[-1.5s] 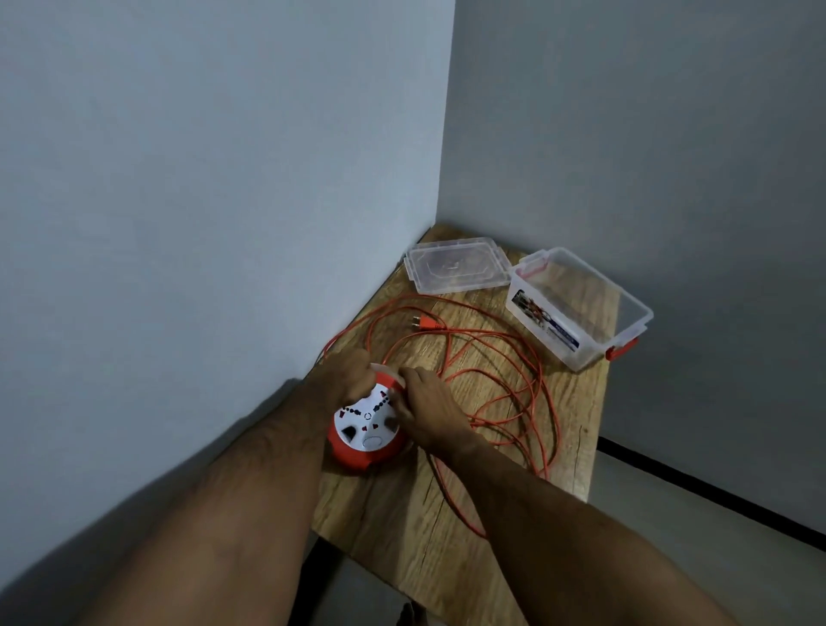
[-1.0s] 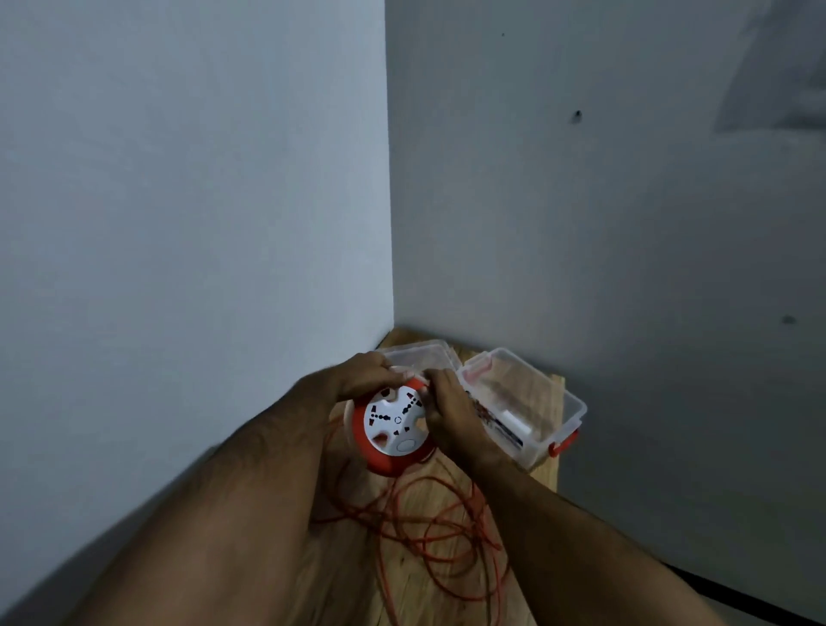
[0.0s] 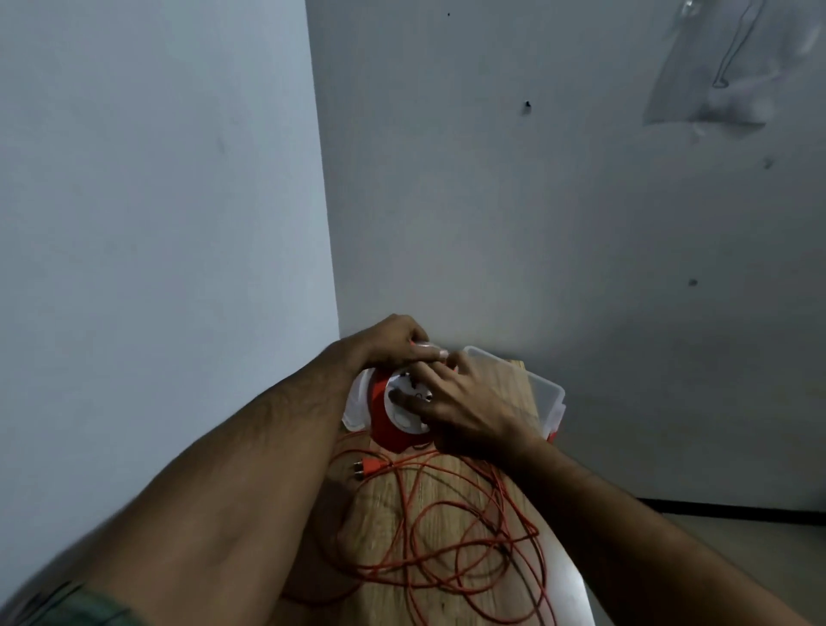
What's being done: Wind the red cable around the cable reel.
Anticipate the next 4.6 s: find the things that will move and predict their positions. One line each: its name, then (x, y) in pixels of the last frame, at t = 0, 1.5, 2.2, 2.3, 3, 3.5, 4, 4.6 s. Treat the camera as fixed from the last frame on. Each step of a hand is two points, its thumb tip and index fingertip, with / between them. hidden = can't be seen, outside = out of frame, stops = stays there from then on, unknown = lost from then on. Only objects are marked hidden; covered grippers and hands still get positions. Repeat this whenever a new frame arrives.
red and white cable reel: (410, 401) (457, 392) (441, 411) (438, 413) (386, 413) (401, 412) (404, 405) (404, 414)
red cable with plug: (439, 542) (454, 550) (446, 569) (445, 572) (404, 567) (407, 566) (408, 560) (395, 562)
left hand: (445, 351)/(424, 364) (462, 327)/(440, 347) (444, 346)/(423, 369) (440, 348)/(421, 369) (381, 345)/(365, 365) (397, 348)/(379, 365) (402, 339)/(390, 357) (408, 349)/(393, 363)
right hand: (427, 413)/(395, 382) (432, 386)/(462, 363) (438, 446)/(438, 389) (433, 444)/(434, 395) (388, 448)/(382, 400) (375, 422)/(401, 380) (412, 429)/(406, 405) (381, 438)/(405, 389)

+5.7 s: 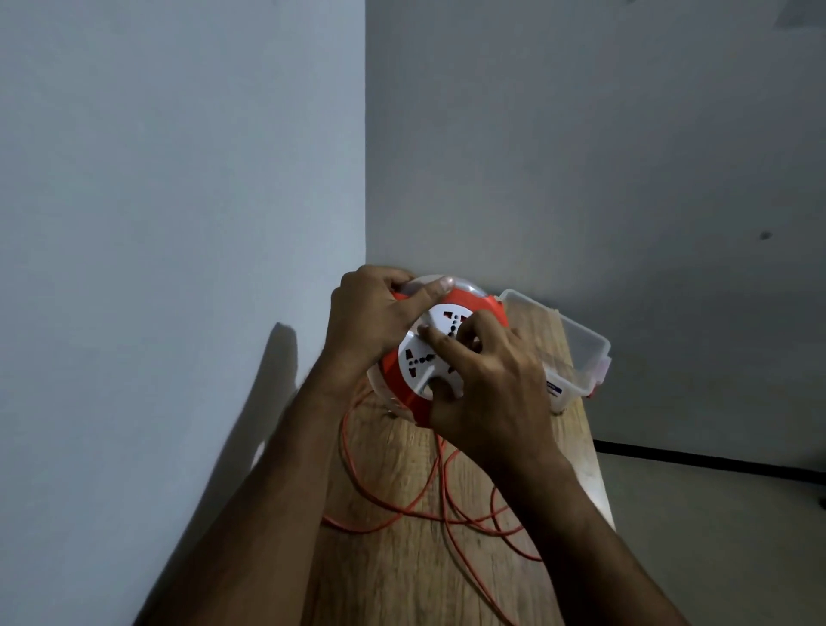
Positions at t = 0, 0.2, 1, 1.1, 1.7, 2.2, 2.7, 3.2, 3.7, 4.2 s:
red and white cable reel: (441, 350) (443, 350) (428, 352) (430, 354) (430, 339) (430, 347) (431, 342) (432, 345) (427, 341) (422, 345)
left hand: (445, 276)/(427, 284) (443, 275)/(425, 290) (440, 278)/(411, 300) (443, 278)/(416, 299) (420, 266)/(408, 287) (437, 274)/(416, 292) (431, 266)/(412, 287) (433, 269)/(414, 295) (425, 271)/(405, 285) (417, 271)/(402, 290)
right hand: (419, 379)/(435, 324) (415, 342)/(457, 324) (428, 391)/(412, 332) (420, 387)/(419, 335) (425, 340)/(455, 348) (407, 389)/(424, 324) (430, 324)/(446, 318) (420, 378)/(424, 318) (402, 326)/(453, 310) (414, 411)/(404, 330)

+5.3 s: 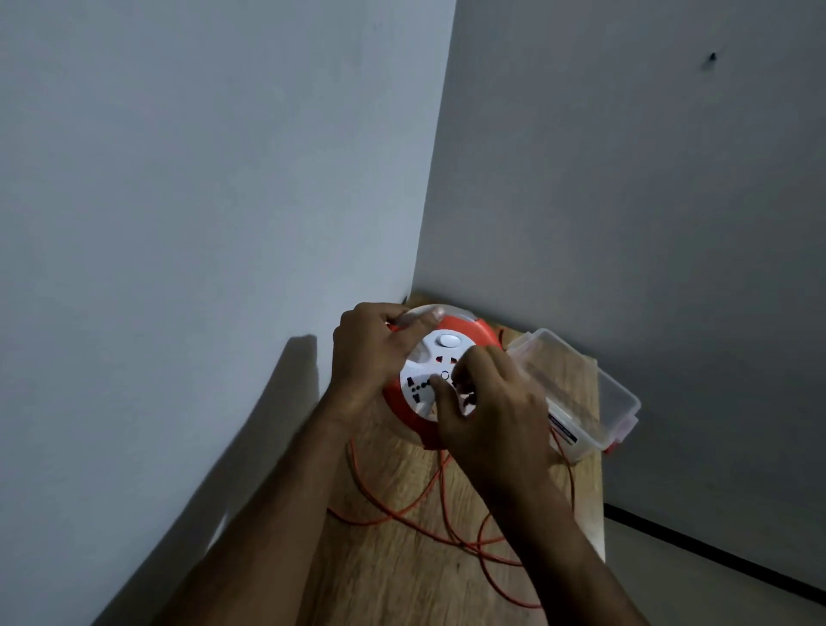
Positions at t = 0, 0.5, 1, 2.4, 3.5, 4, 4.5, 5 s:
red and white cable reel: (441, 374) (431, 380) (430, 372) (417, 374) (417, 371) (412, 388) (403, 383) (399, 390)
red cable with plug: (449, 532) (453, 537) (443, 548) (436, 549) (438, 548) (439, 555) (426, 558) (427, 558)
left hand: (435, 306)/(415, 338) (431, 309)/(413, 328) (427, 299)/(407, 327) (413, 303)/(394, 330) (410, 301)/(389, 328) (408, 314)/(387, 337) (394, 308)/(376, 340) (401, 315)/(383, 333)
right hand: (434, 382)/(454, 374) (414, 413)/(428, 354) (430, 353)/(444, 359) (408, 400)/(416, 355) (409, 408)/(402, 361) (401, 433)/(401, 366) (388, 410)/(403, 374) (394, 449)/(383, 371)

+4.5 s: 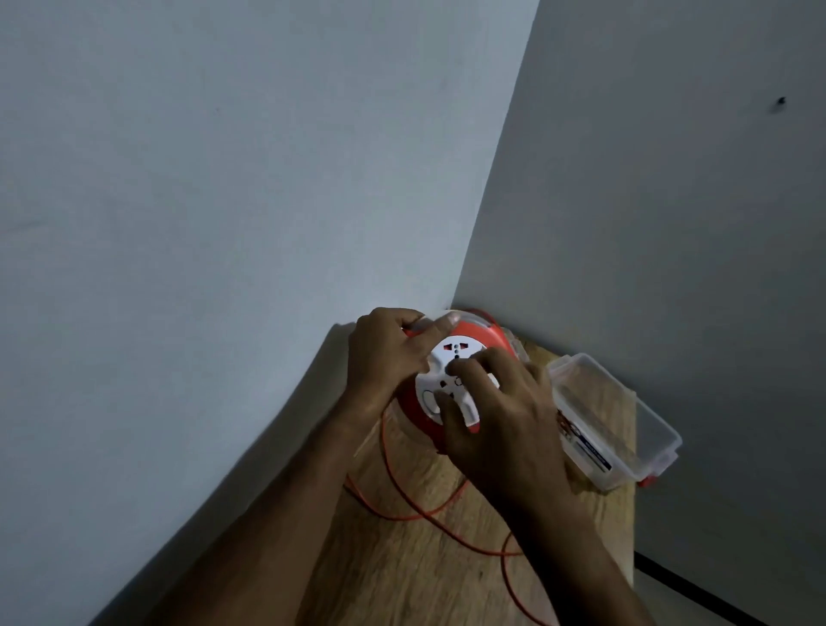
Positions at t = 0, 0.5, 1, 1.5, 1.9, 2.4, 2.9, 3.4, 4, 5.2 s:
red and white cable reel: (454, 379) (449, 386) (464, 377) (465, 379) (474, 373) (473, 374) (472, 375) (471, 375) (465, 381) (470, 384)
red cable with plug: (465, 543) (464, 546) (471, 521) (475, 520) (475, 501) (470, 492) (467, 478) (464, 475) (466, 474) (457, 490)
left hand: (453, 310)/(430, 339) (459, 316)/(436, 334) (469, 310)/(448, 324) (474, 313)/(453, 326) (477, 305)/(455, 322) (474, 308)/(454, 329) (476, 308)/(451, 326) (469, 309)/(448, 334) (474, 314)/(449, 343) (485, 317)/(462, 327)
right hand: (440, 402)/(458, 370) (439, 441)/(436, 367) (452, 355)/(490, 357) (448, 429)/(459, 359) (460, 348)/(509, 341) (458, 410)/(481, 363) (447, 364)/(495, 344) (492, 359)/(501, 351) (451, 437)/(447, 372) (452, 425)/(464, 364)

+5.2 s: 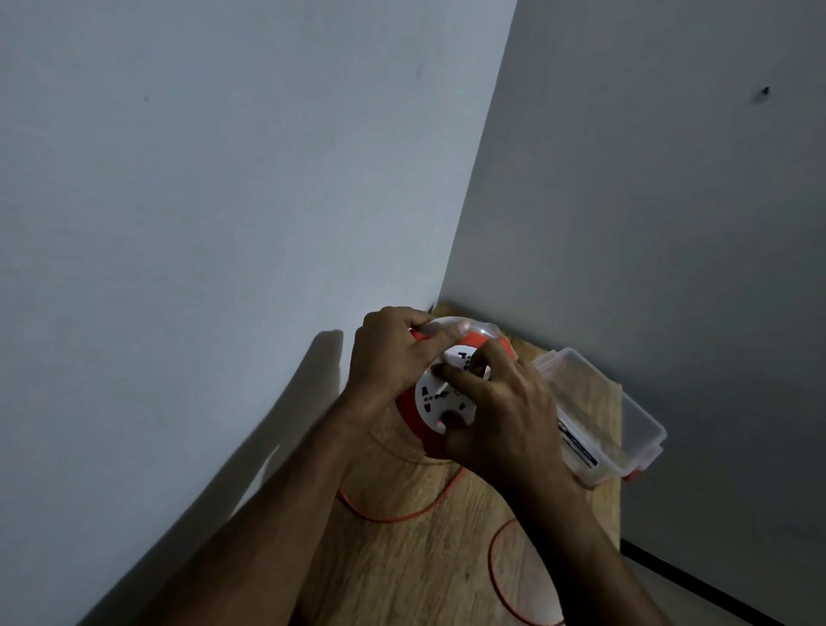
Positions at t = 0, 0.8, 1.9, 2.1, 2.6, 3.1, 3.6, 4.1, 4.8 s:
red and white cable reel: (452, 387) (442, 376) (441, 375) (445, 373) (440, 371) (428, 370) (416, 378) (423, 382) (425, 379)
red cable with plug: (439, 498) (432, 503) (435, 499) (434, 500) (436, 497) (431, 494) (424, 504) (425, 496) (549, 500)
left hand: (466, 318)/(444, 327) (440, 306)/(423, 333) (436, 306)/(418, 335) (442, 305)/(422, 337) (439, 305)/(419, 323) (424, 301)/(404, 334) (415, 311)/(398, 329) (421, 313)/(399, 333) (430, 311)/(407, 333)
right hand: (434, 430)/(445, 367) (432, 427)/(444, 370) (441, 372)/(456, 353) (422, 421)/(442, 351) (409, 360)/(457, 337) (428, 374)/(437, 347) (387, 399)/(417, 343) (404, 361)/(416, 373) (411, 416)/(428, 349)

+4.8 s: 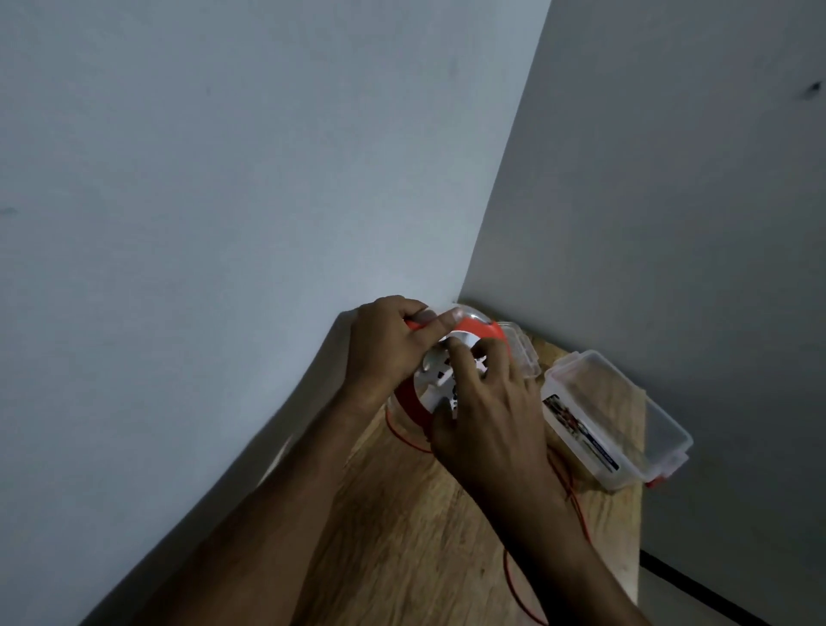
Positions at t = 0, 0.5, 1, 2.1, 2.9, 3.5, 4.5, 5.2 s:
red and white cable reel: (449, 372) (458, 372) (460, 372) (468, 370) (460, 374) (465, 364) (467, 366) (460, 368)
red cable with plug: (572, 497) (569, 488) (572, 489) (572, 483) (508, 547) (569, 482) (490, 505) (452, 464)
left hand: (457, 305)/(432, 326) (470, 307)/(446, 315) (462, 303)/(441, 330) (474, 302)/(450, 325) (477, 306)/(442, 329) (470, 299)/(443, 319) (478, 298)/(448, 316) (463, 300)/(440, 322)
right hand: (435, 408)/(453, 342) (436, 354)/(480, 343) (457, 388)/(466, 362) (441, 349)/(482, 342) (441, 412)/(458, 350) (457, 339)/(480, 358) (445, 346)/(486, 342) (475, 362)/(485, 355)

